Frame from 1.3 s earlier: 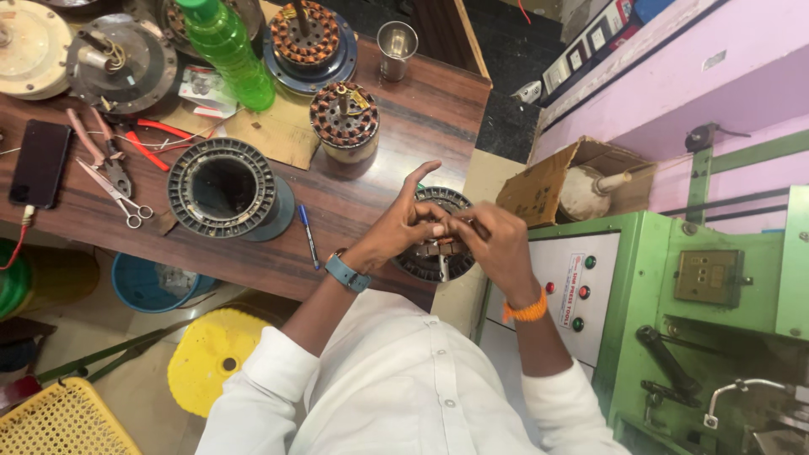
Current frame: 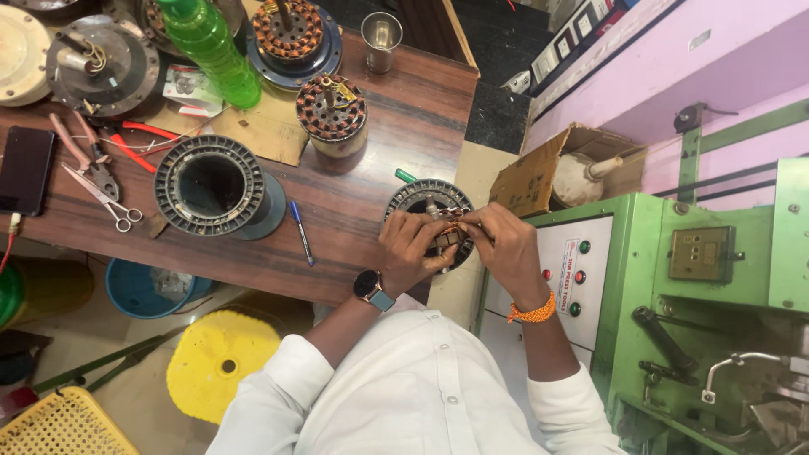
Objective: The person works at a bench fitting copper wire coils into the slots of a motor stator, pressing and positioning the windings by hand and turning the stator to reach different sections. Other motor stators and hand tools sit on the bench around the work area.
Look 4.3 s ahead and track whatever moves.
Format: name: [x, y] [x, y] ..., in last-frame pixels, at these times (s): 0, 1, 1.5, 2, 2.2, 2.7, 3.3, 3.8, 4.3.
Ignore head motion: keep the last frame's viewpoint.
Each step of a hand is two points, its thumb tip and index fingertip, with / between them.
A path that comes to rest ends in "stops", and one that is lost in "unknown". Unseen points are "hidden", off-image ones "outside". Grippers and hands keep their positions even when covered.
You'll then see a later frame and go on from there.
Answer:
thin white strip: [450, 220] [441, 253] [440, 255] [469, 255] [491, 242] [450, 213] [444, 251] [444, 255] [448, 262]
left hand: [452, 241]/[442, 222] [447, 220]/[427, 155] [426, 234]/[425, 187] [456, 249]/[448, 215] [452, 247]/[444, 222] [455, 244]/[445, 218] [436, 227]/[427, 160] [428, 232]/[432, 206] [455, 250]/[457, 213]
right hand: [465, 223]/[468, 218] [446, 202]/[455, 196] [435, 257]/[440, 258] [468, 257]/[469, 254] [488, 246]/[490, 240] [459, 214]/[461, 207] [444, 220]/[448, 216] [452, 258]/[453, 263] [451, 264]/[453, 266]

